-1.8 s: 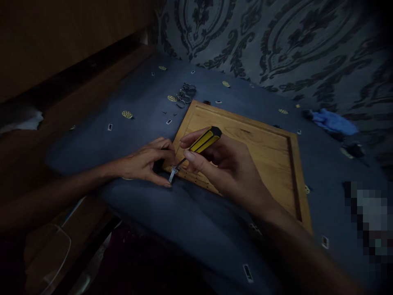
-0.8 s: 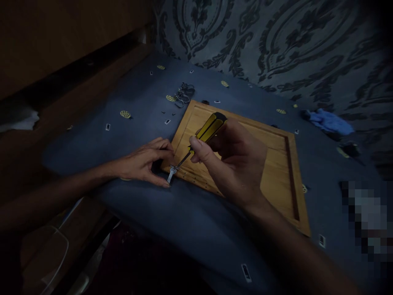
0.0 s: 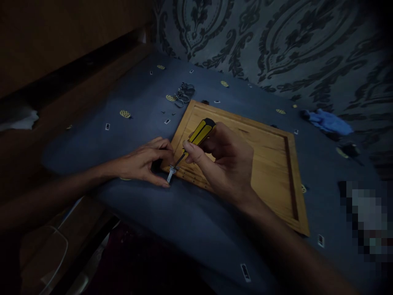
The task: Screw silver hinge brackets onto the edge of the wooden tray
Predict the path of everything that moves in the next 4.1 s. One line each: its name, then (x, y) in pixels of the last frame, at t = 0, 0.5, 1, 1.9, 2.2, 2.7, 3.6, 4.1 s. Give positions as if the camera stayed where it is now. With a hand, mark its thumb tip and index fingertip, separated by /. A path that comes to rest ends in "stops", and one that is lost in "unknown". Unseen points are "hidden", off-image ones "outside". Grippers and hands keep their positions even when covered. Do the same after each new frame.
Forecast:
yellow and black screwdriver: (196, 139) (196, 143) (208, 136) (197, 143) (197, 145) (196, 142) (200, 139) (192, 140)
right hand: (177, 144)/(191, 148) (174, 151)/(182, 156) (180, 139)/(198, 152) (174, 152)/(187, 155) (180, 157)/(175, 151) (177, 147)/(187, 154) (179, 141)/(200, 156) (173, 151)/(181, 152)

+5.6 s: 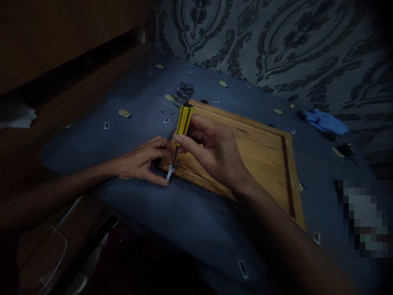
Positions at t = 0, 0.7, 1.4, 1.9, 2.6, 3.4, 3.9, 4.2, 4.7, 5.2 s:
yellow and black screwdriver: hidden (189, 129) (196, 130) (191, 133) (197, 138) (198, 139) (198, 138) (207, 134) (199, 138) (198, 137)

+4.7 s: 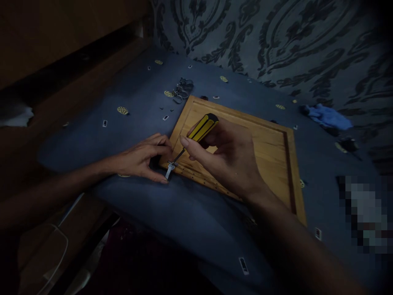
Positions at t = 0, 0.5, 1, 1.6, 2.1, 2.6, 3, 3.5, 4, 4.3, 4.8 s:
yellow and black screwdriver: (198, 134) (197, 133) (195, 133) (197, 135) (201, 132) (200, 134) (195, 136) (191, 140) (192, 142) (203, 135) (197, 137)

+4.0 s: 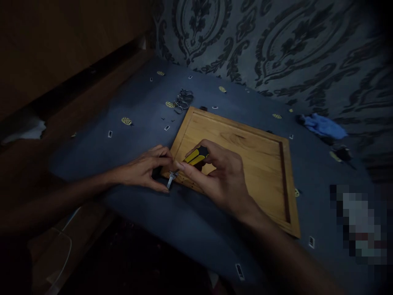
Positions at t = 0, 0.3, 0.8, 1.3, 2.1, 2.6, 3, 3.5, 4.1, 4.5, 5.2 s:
yellow and black screwdriver: (192, 158) (202, 154) (196, 155) (197, 154) (191, 157) (191, 158) (201, 154) (197, 154) (194, 157) (192, 158) (205, 152)
right hand: (175, 158)/(194, 168) (184, 149)/(201, 164) (180, 154)/(198, 166) (181, 153)/(199, 166) (172, 166)/(187, 171) (172, 163)/(185, 167) (178, 154)/(200, 165) (181, 155)/(198, 168) (171, 166)/(180, 164) (173, 168)/(184, 168) (182, 152)/(201, 159)

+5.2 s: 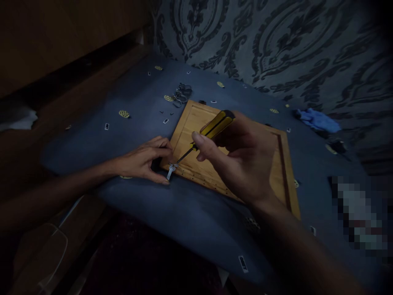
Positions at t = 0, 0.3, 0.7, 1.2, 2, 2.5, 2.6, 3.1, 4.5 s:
yellow and black screwdriver: (208, 134) (197, 138) (196, 138) (193, 142) (203, 137) (197, 140) (196, 140) stops
right hand: (183, 135)/(203, 142) (176, 143)/(195, 150) (175, 145)/(194, 149) (174, 154)/(182, 153) (179, 139)/(200, 147) (176, 143)/(194, 152) (177, 144)/(194, 153) (173, 152)/(182, 152) (177, 144)/(190, 153)

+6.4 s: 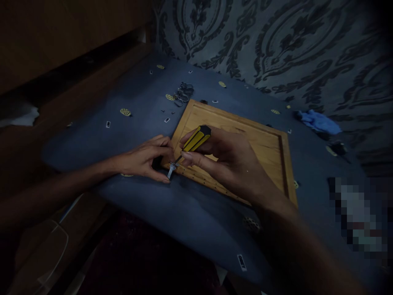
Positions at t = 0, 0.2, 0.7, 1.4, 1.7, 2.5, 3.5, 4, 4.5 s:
right hand: (173, 156)/(181, 153) (172, 154)/(184, 153) (169, 150)/(187, 153) (178, 142)/(192, 148) (179, 143)/(189, 149) (175, 146)/(185, 147) (169, 149)/(183, 154) (176, 156)/(177, 147) (172, 148)/(183, 150)

